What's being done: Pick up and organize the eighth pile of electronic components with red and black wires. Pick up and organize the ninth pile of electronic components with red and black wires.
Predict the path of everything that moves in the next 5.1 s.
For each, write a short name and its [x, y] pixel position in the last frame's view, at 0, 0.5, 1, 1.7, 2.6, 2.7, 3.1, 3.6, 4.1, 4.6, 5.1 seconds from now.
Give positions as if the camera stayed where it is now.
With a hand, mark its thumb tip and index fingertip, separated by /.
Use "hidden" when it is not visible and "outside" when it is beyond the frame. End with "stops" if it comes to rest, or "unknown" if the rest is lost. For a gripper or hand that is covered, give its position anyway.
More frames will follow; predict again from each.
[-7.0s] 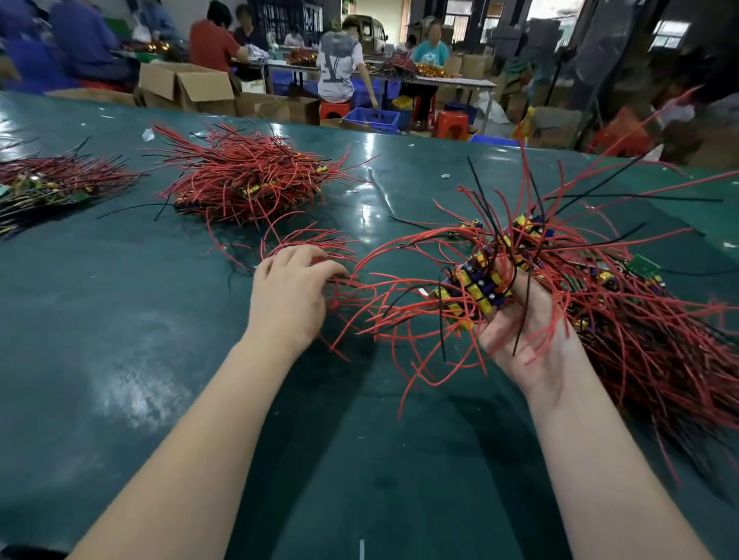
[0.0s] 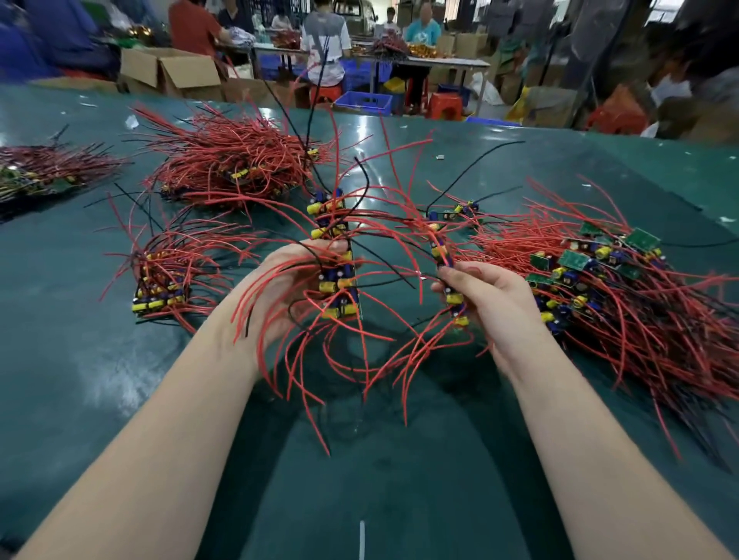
strip of wired circuit boards: [448, 271] [453, 263] [471, 267] [475, 246] [467, 240] [466, 241] [463, 244] [466, 244] [470, 246] [471, 248] [471, 256]
right hand: [436, 270]/[441, 274] [450, 269]/[457, 274] [461, 264]/[471, 260] [467, 242]/[464, 252] [443, 252]/[452, 245] [447, 250]/[452, 242] [448, 251]/[444, 249] [426, 271]/[424, 251] [430, 269]/[429, 259] stops

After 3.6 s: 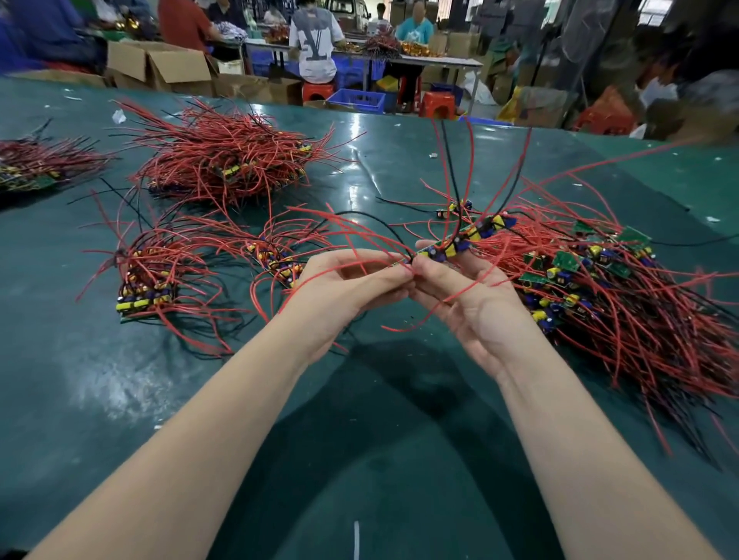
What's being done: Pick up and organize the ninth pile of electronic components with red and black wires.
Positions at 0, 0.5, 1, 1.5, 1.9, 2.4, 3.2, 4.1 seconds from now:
strip of wired circuit boards: [461, 241] [467, 243] [467, 244] [467, 253] [463, 263] [443, 264] [400, 316] [400, 316]
single small wired circuit board: hidden hidden hidden hidden hidden [333, 203] [397, 264] [407, 267]
left hand: [410, 273]/[414, 267] [409, 278]/[411, 261] [401, 265]/[403, 260] [396, 263]/[405, 264] [394, 269]/[401, 274] [325, 201]/[332, 206] [382, 247]/[386, 274] [396, 261]/[400, 257]
right hand: [420, 269]/[418, 248] [424, 266]/[423, 256] [425, 263]/[423, 257] [425, 263]/[419, 259] [419, 268]/[412, 266] [406, 284]/[413, 290] [416, 254]/[426, 224] [402, 275]/[404, 265]

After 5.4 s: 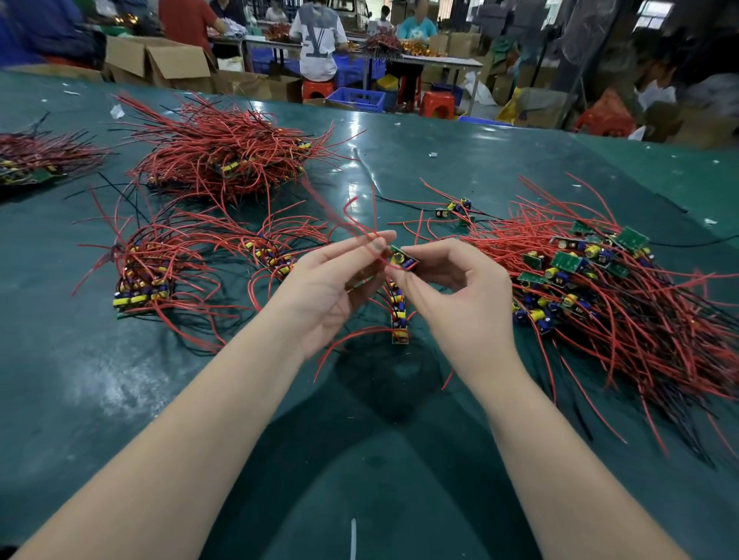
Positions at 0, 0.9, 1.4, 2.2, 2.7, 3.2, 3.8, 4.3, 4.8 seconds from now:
single small wired circuit board: [401, 259] [399, 266] [405, 251] [406, 293] [404, 304] [399, 307] [408, 304] [396, 305] [403, 313]
left hand: [383, 244]/[396, 236] [369, 229]/[373, 233] [368, 230]/[378, 234] [390, 254]/[398, 234] [384, 257]/[398, 241] [384, 255]/[403, 268] [390, 246]/[409, 255] [386, 258]/[400, 248] [380, 248]/[402, 240]
right hand: [390, 270]/[400, 254] [397, 274]/[395, 254] [393, 262]/[407, 251] [395, 274]/[393, 274] [387, 282]/[386, 285] [389, 278]/[380, 290] [392, 273]/[378, 286] [380, 281]/[370, 277] [382, 286]/[377, 295]

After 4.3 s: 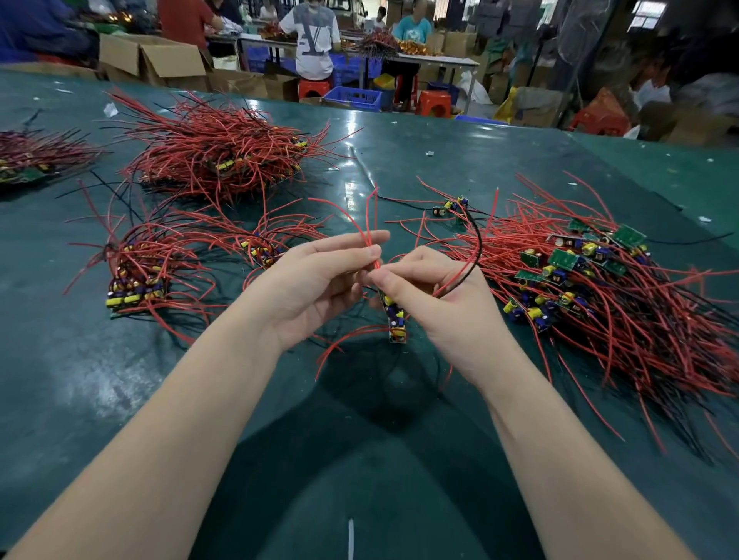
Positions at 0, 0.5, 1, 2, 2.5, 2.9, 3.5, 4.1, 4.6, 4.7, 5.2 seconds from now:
single small wired circuit board: [393, 303] [399, 311] [405, 320] [434, 342] [436, 350] [440, 364] [444, 348] [430, 362] [425, 364] [420, 365] [446, 364]
left hand: [382, 256]/[396, 245] [376, 246]/[398, 237] [373, 236]/[392, 235] [374, 236]/[395, 241] [373, 241]/[396, 250] [375, 226]/[406, 222] [378, 241]/[386, 245] [379, 233]/[393, 235] [376, 231]/[394, 232] [377, 231]/[395, 232] [386, 240]/[416, 227]
right hand: [376, 279]/[366, 275] [378, 284]/[373, 293] [378, 275]/[364, 275] [387, 271]/[382, 279] [384, 279]/[380, 288] [387, 280]/[372, 294] [389, 279]/[384, 282] [395, 268]/[372, 275] [405, 267]/[363, 273] [405, 267]/[362, 275] [414, 260]/[399, 277]

